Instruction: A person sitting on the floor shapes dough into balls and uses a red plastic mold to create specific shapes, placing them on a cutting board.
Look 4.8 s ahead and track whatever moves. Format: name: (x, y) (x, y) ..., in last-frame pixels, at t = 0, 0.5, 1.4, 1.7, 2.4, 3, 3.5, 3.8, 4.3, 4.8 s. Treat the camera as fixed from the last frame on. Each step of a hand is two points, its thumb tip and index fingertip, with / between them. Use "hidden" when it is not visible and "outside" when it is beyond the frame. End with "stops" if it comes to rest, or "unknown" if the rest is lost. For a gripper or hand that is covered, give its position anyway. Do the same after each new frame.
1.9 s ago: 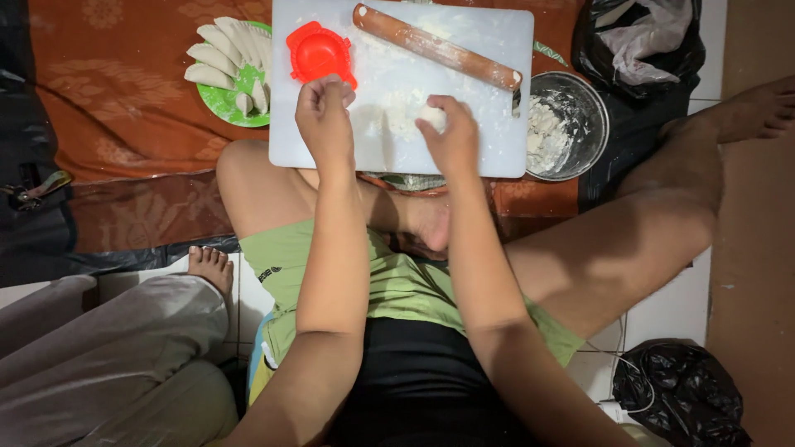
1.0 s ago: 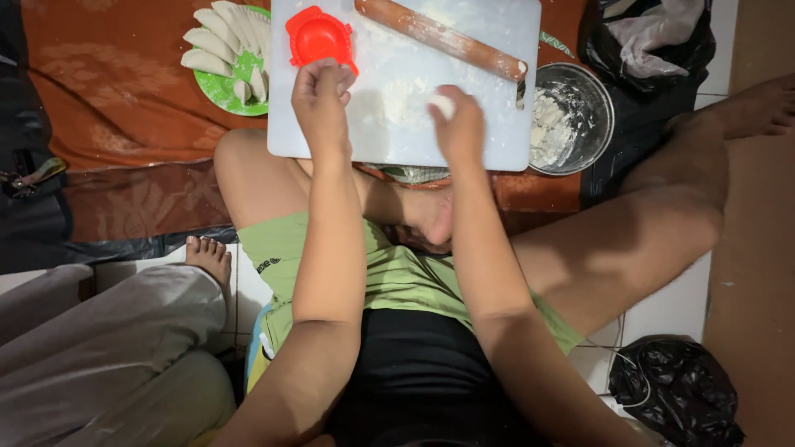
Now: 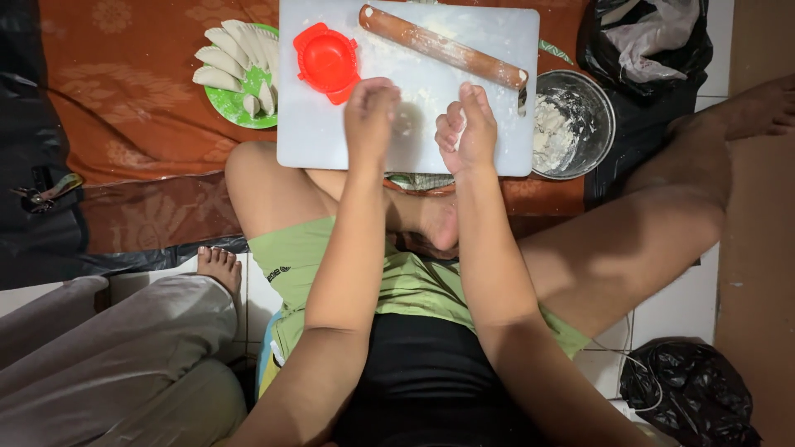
white dough ball: (458, 128) (461, 131) (467, 136) (403, 100) hidden hidden (395, 115) (421, 117) (461, 120) (399, 124)
left hand: (389, 93)/(390, 84) (395, 91)/(404, 103) (424, 77)/(430, 85) (426, 84)/(404, 73) (401, 89)/(415, 114) (453, 96)/(445, 90) (382, 74)/(391, 102) (434, 80)/(433, 89) (442, 93)/(447, 82) (393, 89)/(410, 110)
right hand: (471, 87)/(466, 95) (444, 102)/(431, 77) (484, 91)/(470, 125) (465, 104)/(440, 72) (454, 115)/(424, 106) (499, 94)/(473, 94) (463, 110)/(432, 97) (451, 113)/(434, 123) (505, 92)/(468, 101) (473, 102)/(447, 99)

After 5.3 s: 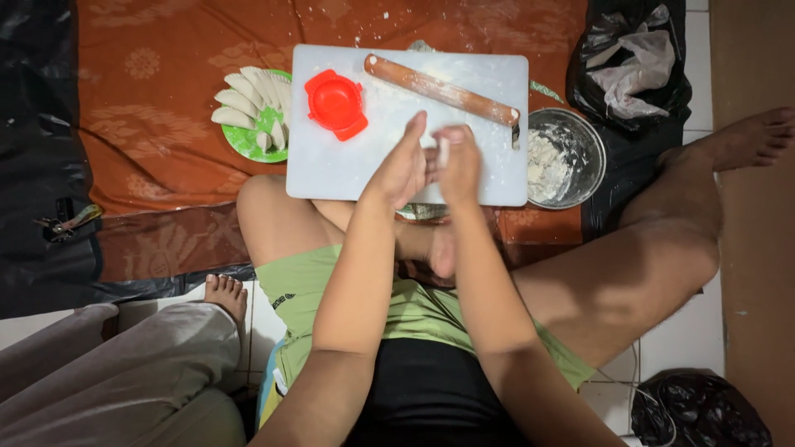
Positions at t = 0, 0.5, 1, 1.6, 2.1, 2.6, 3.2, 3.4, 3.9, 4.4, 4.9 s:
white dough ball: (443, 151) (426, 151) (407, 151) (491, 150) (448, 140) (405, 130) (408, 135) (417, 140) (438, 153) (460, 165) (462, 159)
red plastic dumpling mold: (335, 103) (335, 103) (335, 103) (335, 103) (335, 103) (335, 103) (335, 103) (335, 103) (335, 103) (326, 89) (324, 89)
left hand: (423, 114)/(427, 119) (444, 131)/(440, 120) (403, 115)/(415, 154) (436, 123)/(440, 127) (377, 109)/(388, 130) (419, 111)/(409, 121) (427, 124)/(413, 118) (369, 114)/(375, 116) (401, 107)/(398, 116) (356, 106)/(333, 110) (426, 119)/(417, 103)
right hand: (457, 133)/(429, 137) (484, 129)/(463, 116) (482, 139)/(465, 105) (480, 122)/(473, 153) (451, 132)/(426, 118) (424, 142)/(417, 129) (459, 123)/(433, 128) (436, 136)/(412, 118) (424, 144)/(404, 138) (480, 126)/(466, 143) (503, 124)/(480, 133)

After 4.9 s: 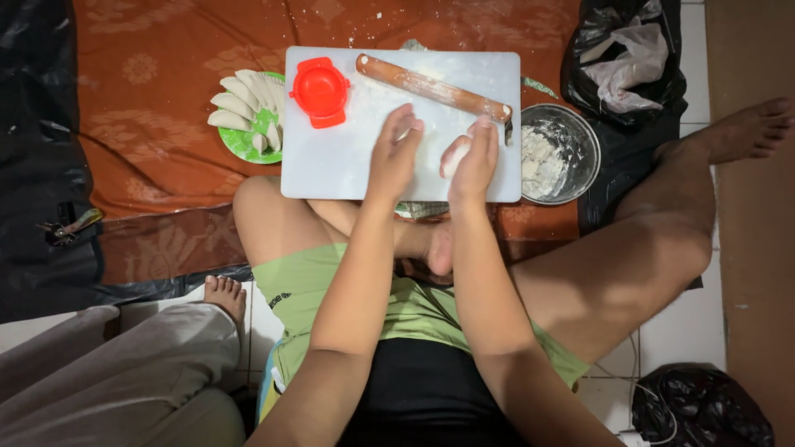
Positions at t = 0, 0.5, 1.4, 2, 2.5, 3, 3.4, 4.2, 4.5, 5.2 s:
white dough ball: (456, 158) (407, 130) (437, 118) (442, 145) (445, 163) (385, 137) hidden hidden hidden (458, 132)
left hand: (419, 119)/(410, 103) (391, 91)/(410, 133) (439, 115)/(432, 101) (376, 99)/(389, 116) (413, 112)/(414, 114) (362, 106)/(393, 136) (406, 105)/(425, 122) (371, 111)/(387, 131) (386, 106)/(403, 150) (446, 125)/(458, 113)
right hand: (496, 122)/(473, 131) (473, 132)/(451, 111) (468, 116)/(446, 107) (431, 147)/(392, 119) (491, 129)/(445, 157) (479, 141)/(422, 121) (444, 134)/(418, 125) (438, 131)/(419, 101) (445, 140)/(412, 114) (489, 115)/(460, 108)

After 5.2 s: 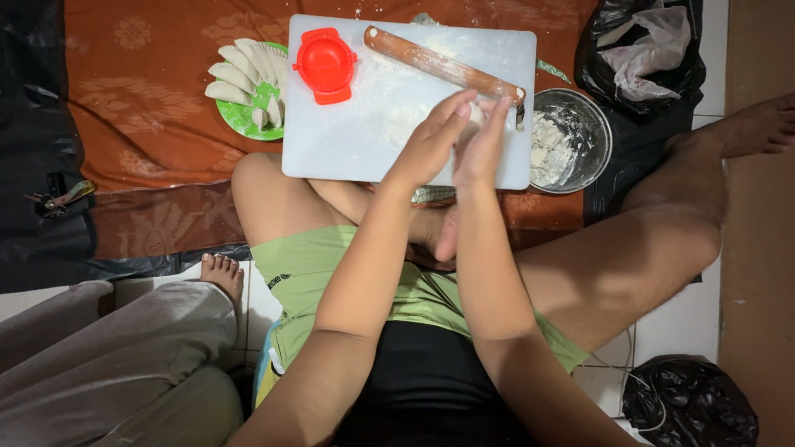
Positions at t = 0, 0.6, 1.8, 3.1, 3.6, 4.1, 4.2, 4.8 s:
white dough ball: (475, 115) (402, 123) hidden (394, 115) (437, 128) (479, 142) (466, 140) (411, 132)
left hand: (464, 107)/(476, 95) (365, 82)/(407, 119) (388, 86)/(390, 110) (404, 91)/(412, 112) (419, 88)/(427, 103) (467, 113)/(456, 103) (447, 111)/(437, 97) (392, 91)/(414, 118)
right hand: (508, 99)/(477, 90) (457, 134)/(428, 99) (491, 102)/(433, 94) (469, 103)/(435, 96) (450, 123)/(437, 102) (524, 99)/(499, 98) (494, 103)/(469, 91) (473, 105)/(451, 96)

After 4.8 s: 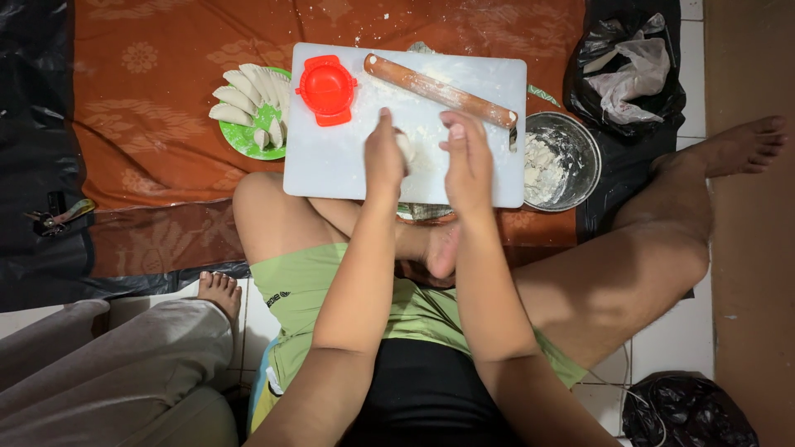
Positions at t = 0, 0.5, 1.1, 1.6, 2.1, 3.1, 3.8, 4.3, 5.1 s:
white dough ball: (404, 149) (471, 166) (377, 148) (455, 160) (461, 162) (472, 164) (389, 145) (478, 158) (413, 144)
left hand: (384, 110)/(406, 136) (439, 121)/(435, 120) (367, 112)/(382, 144) (427, 117)/(427, 131) (431, 127)/(426, 123) (436, 120)/(426, 128) (377, 109)/(393, 143) (457, 122)/(431, 125) (391, 115)/(420, 134)
right hand: (461, 123)/(440, 114) (519, 121)/(479, 157) (426, 138)/(423, 124) (490, 127)/(454, 150) (466, 120)/(437, 122) (497, 121)/(480, 141) (457, 128)/(440, 119) (511, 126)/(477, 141) (497, 124)/(462, 118)

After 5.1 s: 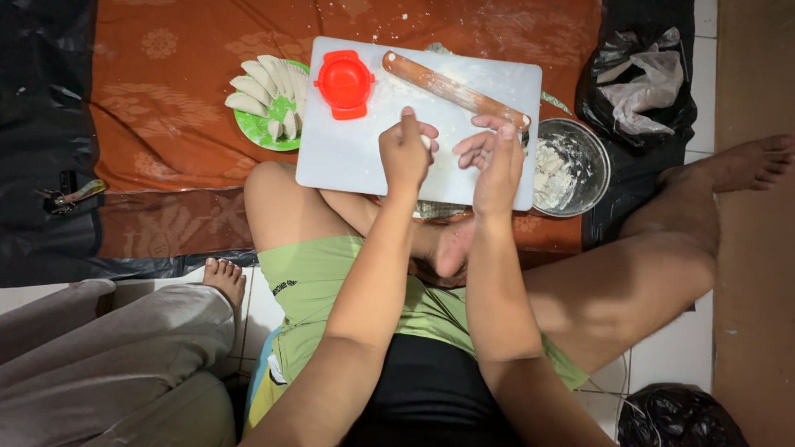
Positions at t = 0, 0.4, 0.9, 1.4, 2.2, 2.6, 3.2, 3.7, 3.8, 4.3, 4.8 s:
white dough ball: (426, 143) (443, 145) (473, 158) (404, 153) (468, 158) (406, 148) (480, 164) (417, 134) (422, 136) (444, 146) (464, 155)
left hand: (406, 113)/(433, 134) (427, 119)/(437, 130) (464, 136)/(469, 120) (396, 116)/(412, 153) (452, 130)/(458, 126) (400, 110)/(412, 143) (472, 124)/(462, 130) (434, 126)/(431, 123) (416, 109)/(426, 133) (448, 113)/(426, 112) (458, 118)/(449, 104)
right hand: (512, 127)/(476, 120) (461, 140)/(438, 136) (500, 135)/(474, 148) (454, 143)/(438, 139) (514, 125)/(474, 142) (494, 127)/(451, 119) (516, 134)/(489, 138) (499, 129)/(454, 108) (501, 131)/(457, 115) (449, 145)/(431, 132) (504, 127)/(467, 139)

